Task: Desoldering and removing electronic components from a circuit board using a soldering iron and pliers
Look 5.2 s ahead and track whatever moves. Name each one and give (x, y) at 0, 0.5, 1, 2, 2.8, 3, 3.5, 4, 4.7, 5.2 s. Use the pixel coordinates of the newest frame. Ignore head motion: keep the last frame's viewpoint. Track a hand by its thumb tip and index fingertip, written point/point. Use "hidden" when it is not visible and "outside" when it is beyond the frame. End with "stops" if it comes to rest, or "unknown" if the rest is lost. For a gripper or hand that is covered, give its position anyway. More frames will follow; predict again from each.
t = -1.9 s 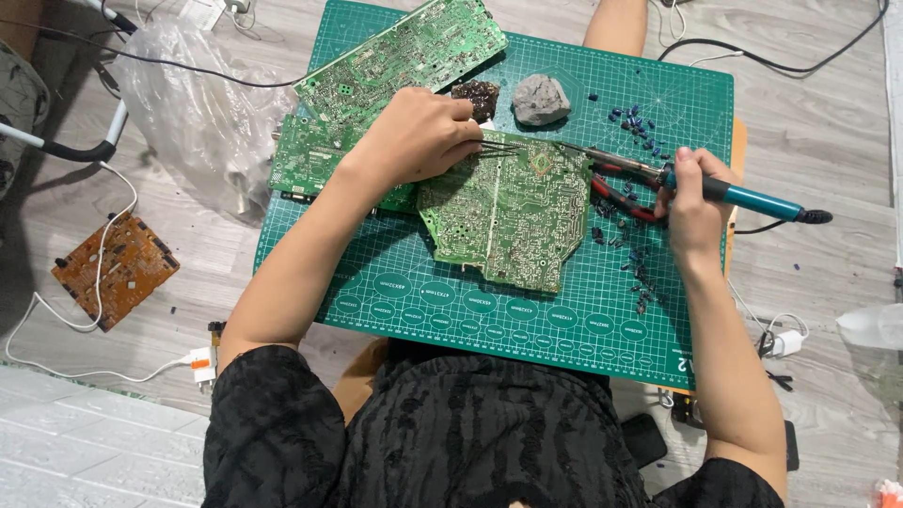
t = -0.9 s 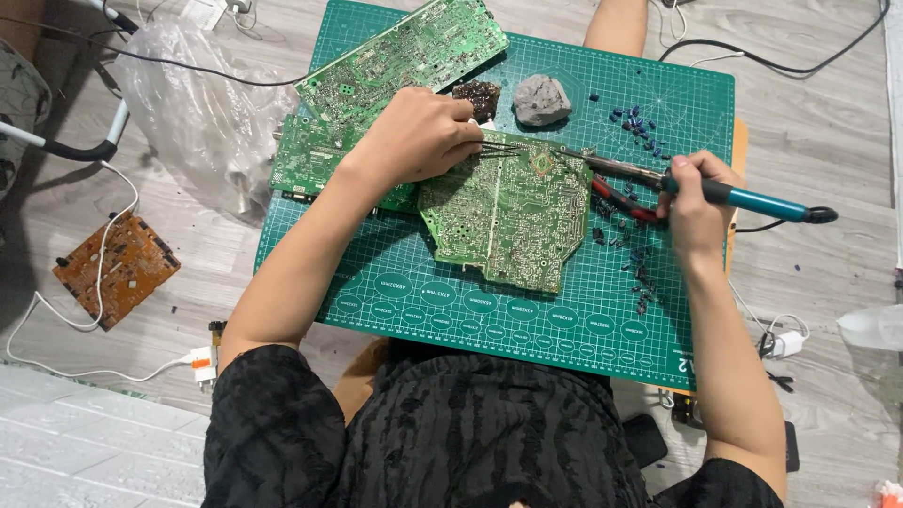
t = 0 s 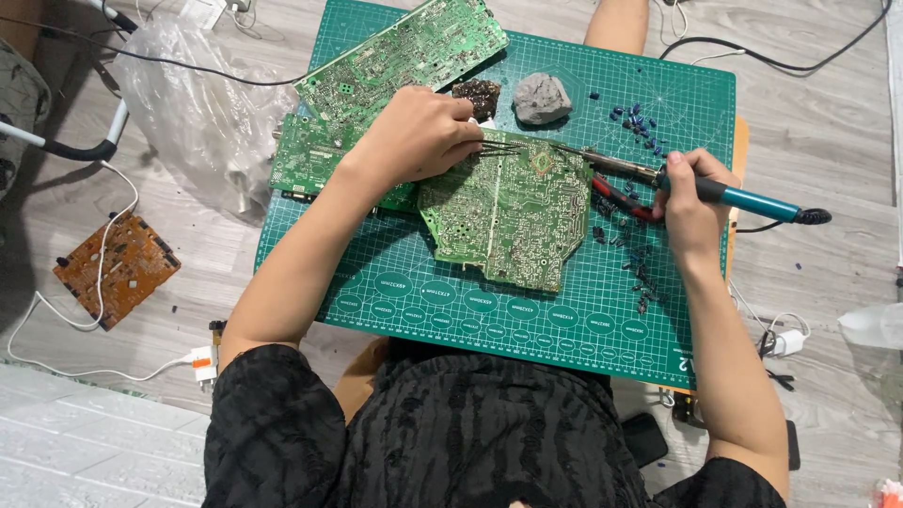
teal-handled soldering iron: (663, 178) (668, 179) (667, 180) (664, 189) (647, 185) (648, 183) (634, 187) (644, 185) stops
right hand: (673, 154)/(668, 183) (680, 158)/(673, 182) (678, 158)/(673, 182) (672, 166)/(665, 185) (651, 167)/(651, 185) (653, 165)/(652, 186) (636, 172)/(638, 186) (649, 170)/(648, 187) (655, 165)/(654, 183) (655, 163)/(653, 184)

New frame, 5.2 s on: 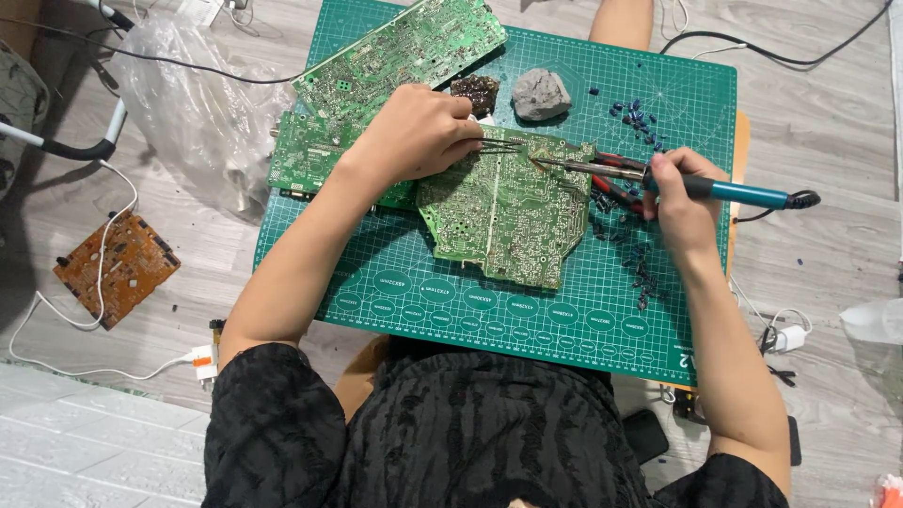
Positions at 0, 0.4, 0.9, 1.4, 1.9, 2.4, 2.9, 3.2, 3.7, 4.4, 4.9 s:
right hand: (657, 158)/(655, 180) (658, 160)/(655, 181) (661, 154)/(660, 175) (676, 151)/(671, 174) (665, 157)/(664, 176) stops

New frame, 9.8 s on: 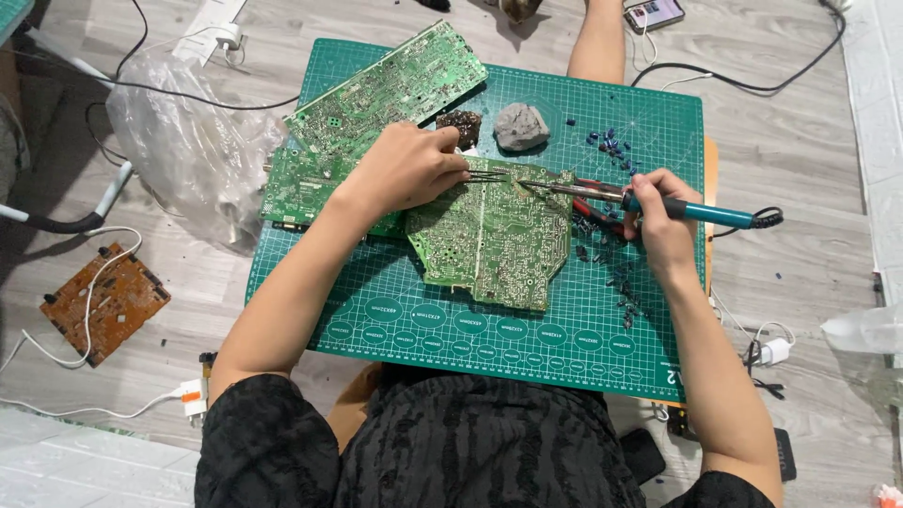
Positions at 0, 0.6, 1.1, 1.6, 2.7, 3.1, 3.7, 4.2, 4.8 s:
right hand: (637, 172)/(624, 194) (641, 178)/(624, 219) (638, 175)/(625, 215) (636, 179)/(624, 218) (638, 174)/(625, 215) (642, 171)/(628, 211) stops

